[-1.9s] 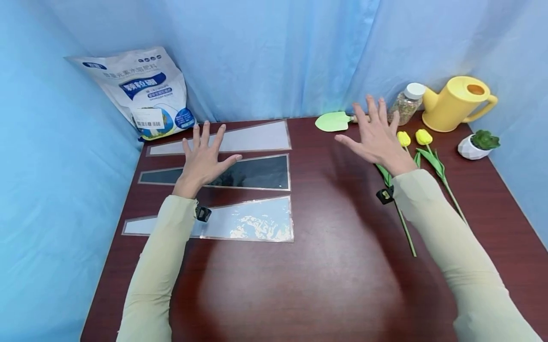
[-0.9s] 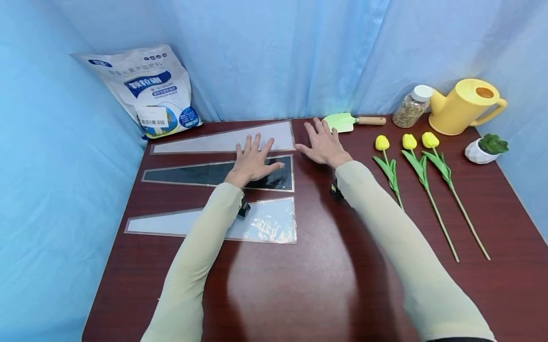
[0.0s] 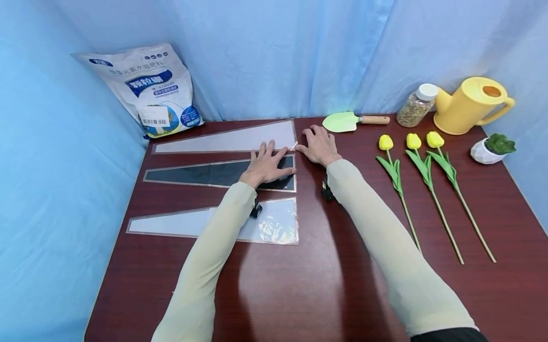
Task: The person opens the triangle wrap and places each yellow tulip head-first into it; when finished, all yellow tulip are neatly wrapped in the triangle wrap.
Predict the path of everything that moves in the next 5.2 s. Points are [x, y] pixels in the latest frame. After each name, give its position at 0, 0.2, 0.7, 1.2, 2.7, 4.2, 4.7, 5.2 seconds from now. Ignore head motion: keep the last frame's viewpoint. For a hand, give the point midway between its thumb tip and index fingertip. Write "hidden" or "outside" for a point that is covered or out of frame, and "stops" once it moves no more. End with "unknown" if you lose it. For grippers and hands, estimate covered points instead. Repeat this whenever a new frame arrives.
right hand: [304, 139] [304, 138] [300, 137] [299, 133] [286, 128] [298, 137] [298, 133] [324, 123]

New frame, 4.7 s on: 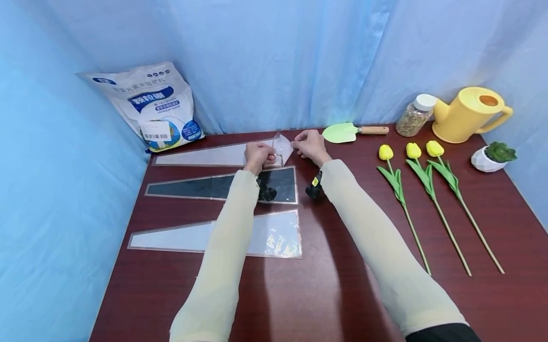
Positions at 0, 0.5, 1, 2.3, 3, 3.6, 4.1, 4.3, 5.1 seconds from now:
yellow tulip: [462, 201] [462, 201] [462, 201] [462, 201] [462, 201] [464, 201] [465, 202] [465, 201] [453, 194]
right hand: [298, 143] [323, 133] [359, 134] [454, 171] [467, 200] [465, 204] [465, 203] [464, 201] [452, 193]

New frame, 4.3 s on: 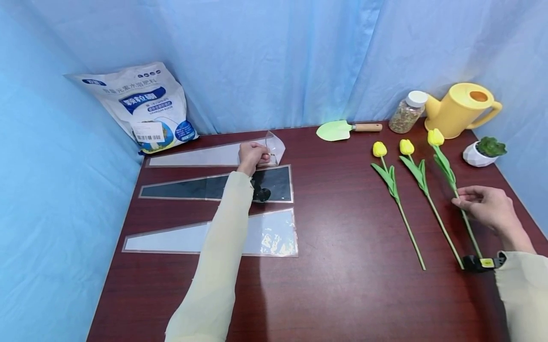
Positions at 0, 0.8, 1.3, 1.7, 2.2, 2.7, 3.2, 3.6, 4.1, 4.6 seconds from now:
yellow tulip: [457, 197] [445, 189] [437, 186] [427, 185] [414, 174] [403, 163] [395, 157] [386, 153] [373, 146] [356, 140]
right hand: [456, 196] [444, 189] [437, 186] [429, 183] [413, 174] [399, 164] [390, 157] [381, 152] [369, 145] [352, 138]

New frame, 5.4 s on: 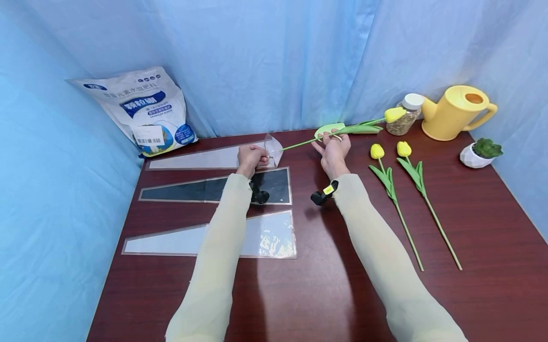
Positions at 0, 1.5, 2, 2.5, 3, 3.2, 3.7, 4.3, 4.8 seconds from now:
pale pink triangular flower wrap: [222, 158] [226, 160] [227, 161] [228, 161] stops
yellow tulip: [337, 132] [320, 134] [313, 136] [305, 139] [296, 141] [293, 143] [287, 145] [284, 146] [276, 148]
left hand: [272, 152] [282, 142] [284, 141] [286, 140] [290, 139] stops
right hand: [332, 133] [325, 130] [322, 131] [325, 131] [315, 133] [316, 133] [318, 133] [318, 133] [310, 135]

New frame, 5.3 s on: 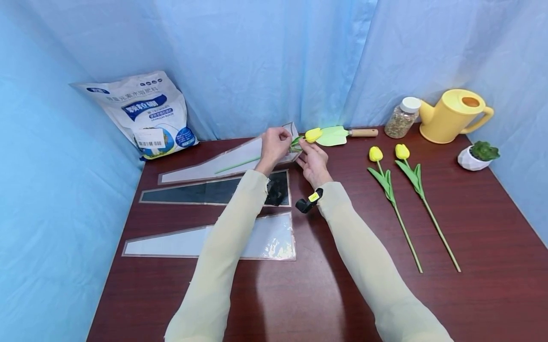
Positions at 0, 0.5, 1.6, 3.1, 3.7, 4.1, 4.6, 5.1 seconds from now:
yellow tulip: [271, 153] [273, 152] [274, 151] [257, 155] [255, 155] [254, 154] [250, 154] [242, 157]
left hand: [296, 138] [277, 135] [269, 149] stops
right hand: [305, 139] [308, 139] [315, 138] [310, 135] [303, 141] [310, 136] [314, 130] [310, 131]

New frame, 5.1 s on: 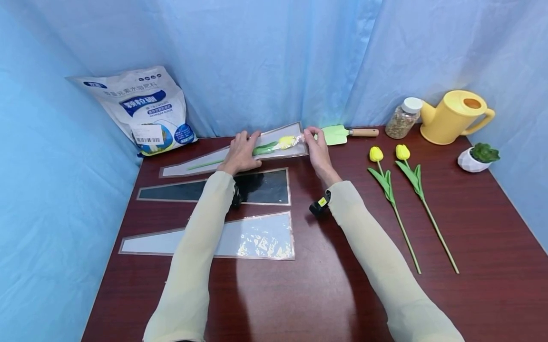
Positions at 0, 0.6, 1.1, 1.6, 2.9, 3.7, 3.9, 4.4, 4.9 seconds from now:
pale pink triangular flower wrap: [234, 157] [225, 157] stops
yellow tulip: [241, 155] [233, 157] stops
left hand: [267, 146] [259, 148] [257, 150] [253, 149] [274, 192] [284, 206] stops
right hand: [311, 130] [298, 150] [296, 152] [300, 151] [304, 178] [293, 186] [293, 186] [289, 191] [284, 188]

